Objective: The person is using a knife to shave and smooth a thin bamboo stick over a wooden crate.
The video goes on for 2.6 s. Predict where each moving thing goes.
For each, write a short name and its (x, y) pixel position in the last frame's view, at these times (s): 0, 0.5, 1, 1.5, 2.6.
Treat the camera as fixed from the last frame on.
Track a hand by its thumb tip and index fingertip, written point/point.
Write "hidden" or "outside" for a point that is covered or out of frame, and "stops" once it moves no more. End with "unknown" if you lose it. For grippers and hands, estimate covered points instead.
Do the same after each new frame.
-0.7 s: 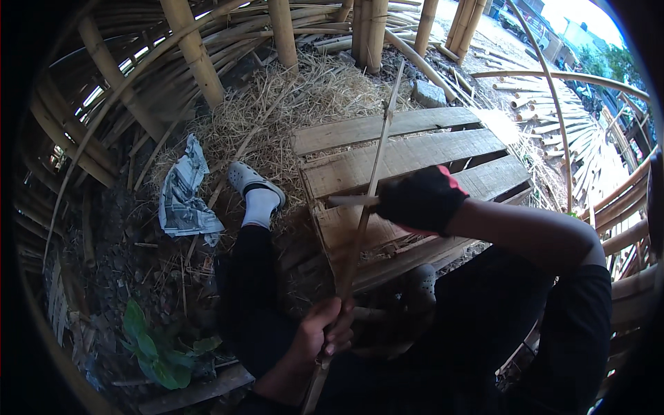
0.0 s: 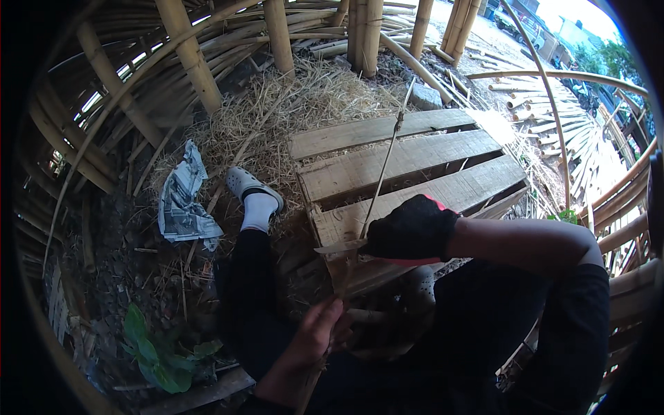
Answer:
small knife: (351, 247) (355, 231) (349, 248) (393, 156) (397, 133)
right hand: (375, 244)/(386, 234) (374, 234)/(390, 223) (376, 241)/(386, 230) (402, 160)/(416, 161) (405, 146)/(415, 150)

